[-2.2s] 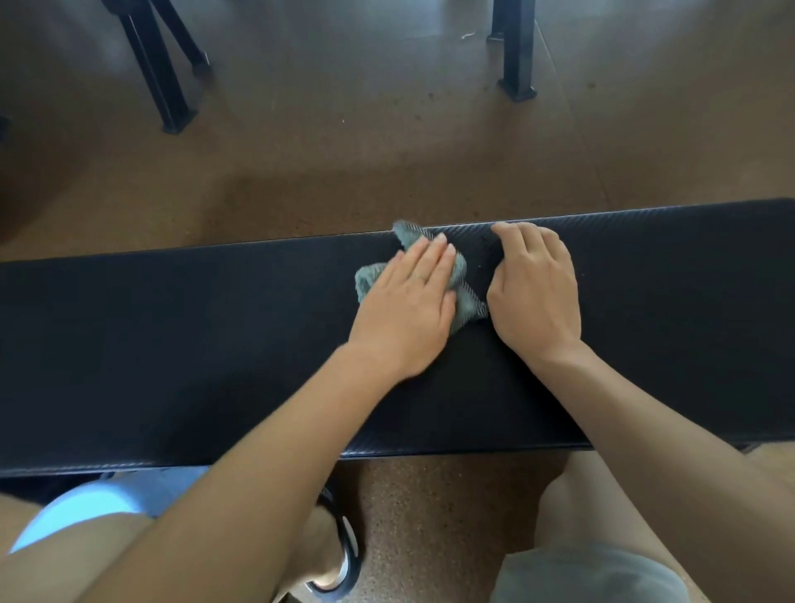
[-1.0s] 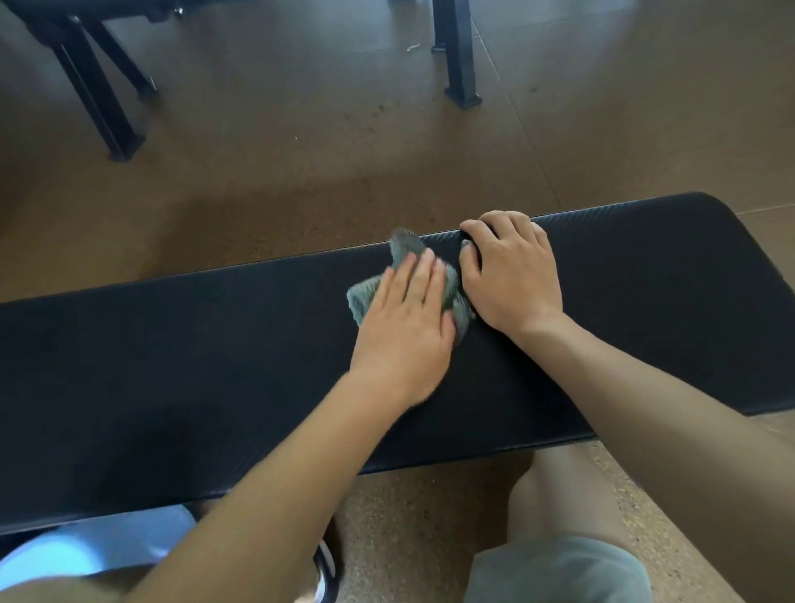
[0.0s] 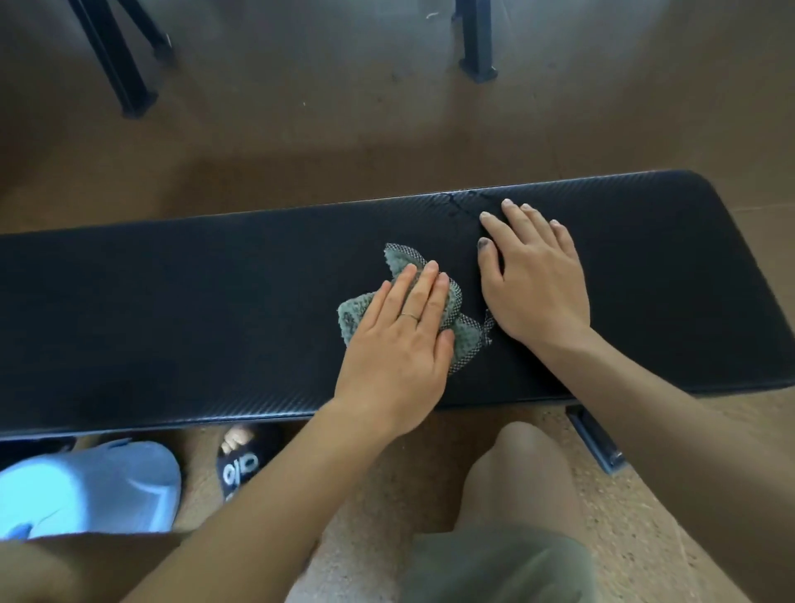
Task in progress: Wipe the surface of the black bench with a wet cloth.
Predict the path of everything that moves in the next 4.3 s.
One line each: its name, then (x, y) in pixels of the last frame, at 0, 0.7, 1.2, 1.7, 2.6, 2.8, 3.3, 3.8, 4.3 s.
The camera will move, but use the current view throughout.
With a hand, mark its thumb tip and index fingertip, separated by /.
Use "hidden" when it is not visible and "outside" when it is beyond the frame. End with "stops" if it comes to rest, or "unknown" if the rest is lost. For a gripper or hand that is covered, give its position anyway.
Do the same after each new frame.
green-gray cleaning cloth: (412, 311) (439, 365) (468, 342) (523, 298) (533, 337) (541, 334) (472, 218) (477, 212) (543, 194)
left hand: (447, 322)/(436, 267) (475, 399)/(473, 333) (505, 372)/(506, 308) (570, 321)/(566, 262) (577, 340)/(544, 295) (584, 333)/(548, 285) (505, 208)/(474, 175) (513, 207)/(491, 176) (589, 180)/(562, 187)
right hand: (488, 240)/(487, 212) (541, 327)/(547, 282) (553, 326)/(556, 283) (602, 273)/(604, 236) (615, 222)/(613, 221) (611, 222)/(613, 220) (610, 223)/(611, 217) (612, 226)/(610, 216) (643, 218)/(627, 209)

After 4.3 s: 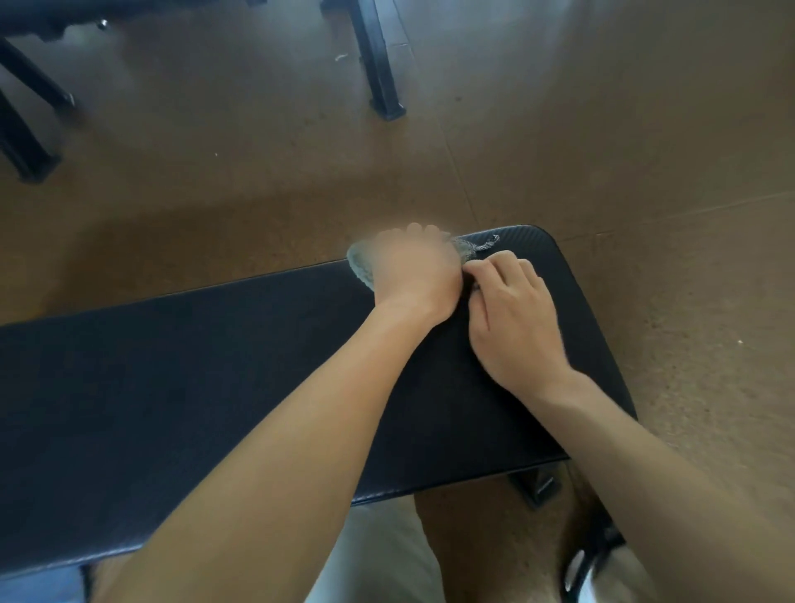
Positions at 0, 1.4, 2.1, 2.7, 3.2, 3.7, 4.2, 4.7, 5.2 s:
green-gray cleaning cloth: (404, 257) (484, 244) (517, 234) (476, 351) (496, 331) (515, 312) (545, 321) (544, 360) (455, 436)
left hand: (440, 244)/(425, 248) (529, 237)/(504, 234) (579, 251)/(560, 244) (517, 394)/(518, 336) (545, 358)/(542, 301) (568, 330)/(560, 281) (603, 336)/(591, 289) (600, 373)/(593, 325) (498, 449)/(472, 405)
right hand: (482, 284)/(474, 271) (583, 230)/(544, 240) (601, 240)/(552, 248) (597, 294)/(575, 279) (606, 293)/(557, 301) (589, 322)/(574, 318) (596, 343)/(568, 329) (613, 347)/(565, 340) (623, 356)/(577, 360)

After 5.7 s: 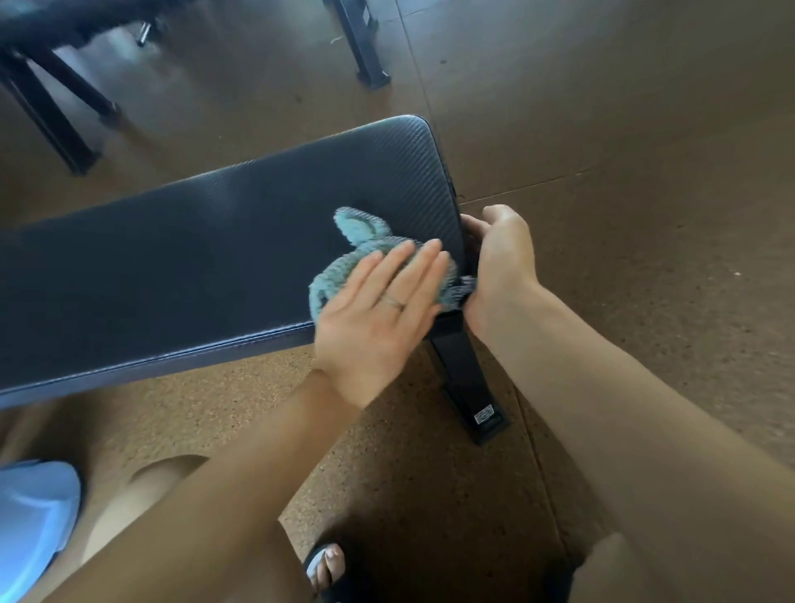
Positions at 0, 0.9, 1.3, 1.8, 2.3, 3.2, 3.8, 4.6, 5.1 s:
green-gray cleaning cloth: (379, 267) (411, 238) (412, 162) (400, 174) (395, 124) (410, 142) (441, 187) (225, 247) (227, 216)
left hand: (428, 291)/(431, 245) (458, 278)/(473, 240) (470, 188)/(463, 188) (341, 116)/(354, 85) (333, 181)/(320, 154) (333, 185)/(318, 159) (332, 182)/(320, 159) (135, 224)/(158, 203) (124, 224)/(156, 202)
right hand: (486, 211)/(443, 225) (508, 200)/(455, 219) (522, 182)/(486, 194) (398, 180)/(404, 151) (383, 143)/(400, 108) (400, 131)/(410, 110) (437, 197)/(439, 163) (239, 308)/(233, 276) (231, 272)/(235, 242)

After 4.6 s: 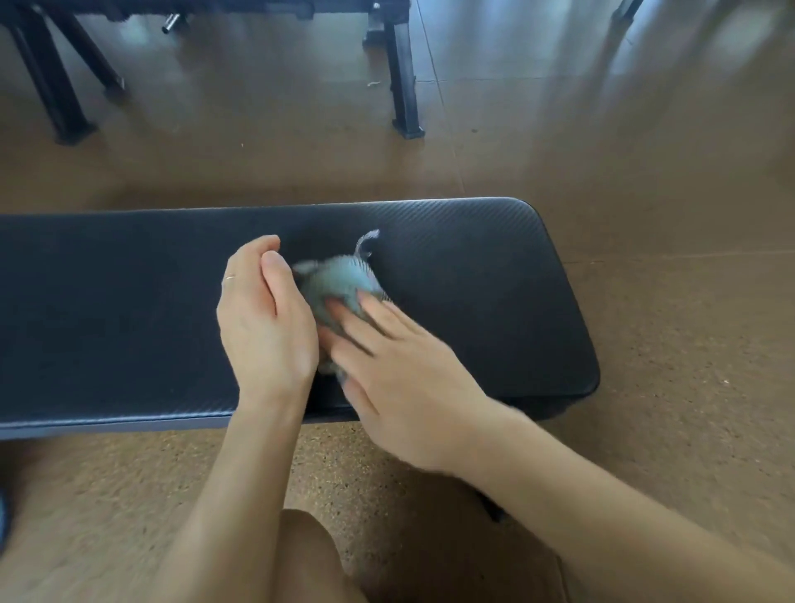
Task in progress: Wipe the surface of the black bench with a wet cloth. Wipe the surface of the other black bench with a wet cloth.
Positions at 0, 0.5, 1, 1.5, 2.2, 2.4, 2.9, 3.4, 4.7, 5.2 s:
green-gray cleaning cloth: (340, 298) (342, 264) (377, 349) (352, 350) (395, 346) (548, 339) (530, 230) (567, 320) (595, 255) hidden
left hand: (259, 259)/(275, 237) (256, 261)/(281, 239) (161, 336)/(187, 306) (86, 329)/(127, 295) (225, 283)/(259, 261) (426, 298)/(432, 287) (453, 298)/(448, 293) (431, 293)/(436, 287) (619, 128)/(588, 200) unknown
right hand: (353, 370)/(333, 326) (344, 326)/(332, 287) (382, 426)/(361, 362) (423, 409)/(358, 365) (433, 406)/(397, 359) (547, 390)/(538, 341) (532, 229)/(536, 206) (576, 324)/(572, 287) (629, 207)/(583, 219) unknown

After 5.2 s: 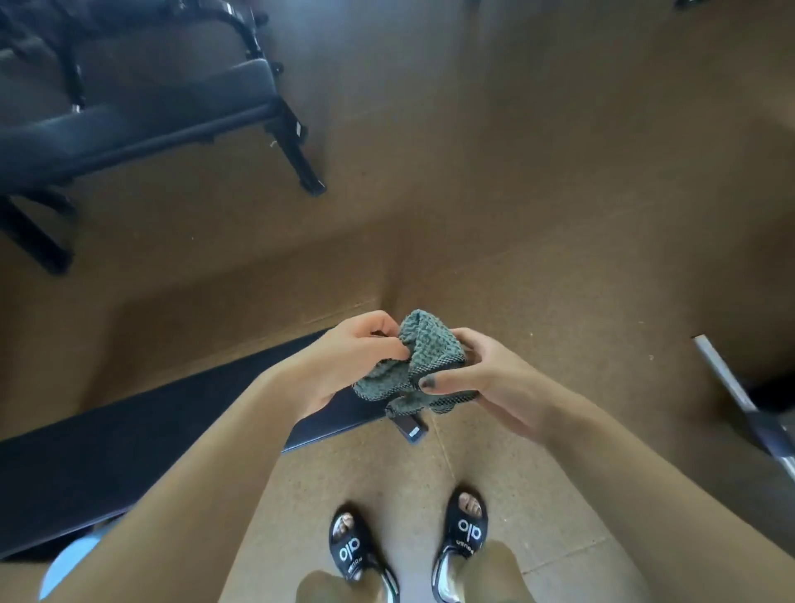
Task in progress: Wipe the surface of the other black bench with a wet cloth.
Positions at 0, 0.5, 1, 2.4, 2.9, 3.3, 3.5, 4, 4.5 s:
green-gray cleaning cloth: (416, 364) (545, 258) (513, 94) outside outside (250, 83) (249, 81) stops
left hand: (409, 351)/(403, 351) (529, 216)/(512, 229) (491, 71)/(491, 72) outside (194, 45)/(193, 49) (218, 97)/(217, 97) stops
right hand: (425, 395)/(423, 348) (643, 170)/(540, 231) (522, 96)/(506, 85) outside (229, 9)/(218, 2) (243, 89)/(245, 84) (240, 86)/(242, 77) (236, 84)/(236, 72) (235, 80)/(237, 66)

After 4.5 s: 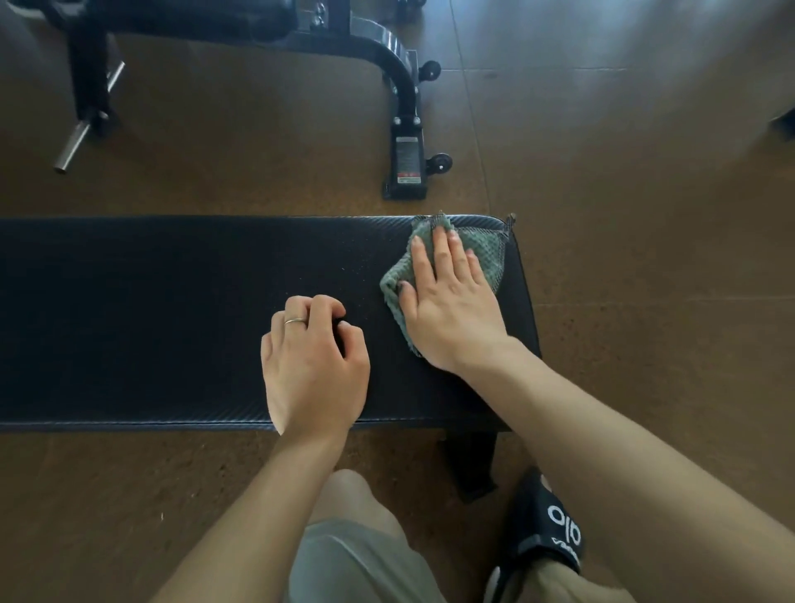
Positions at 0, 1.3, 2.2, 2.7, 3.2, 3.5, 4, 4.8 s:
green-gray cleaning cloth: (442, 274) (478, 315) (478, 237) (497, 276) (501, 263) (512, 309) (458, 234) (443, 238)
right hand: (408, 278)/(423, 231) (452, 333)/(437, 283) (481, 226)/(491, 210) (496, 264)/(511, 263) (503, 267)/(514, 244) (506, 318)/(529, 275) (467, 214)/(477, 213) (448, 222)/(449, 209)

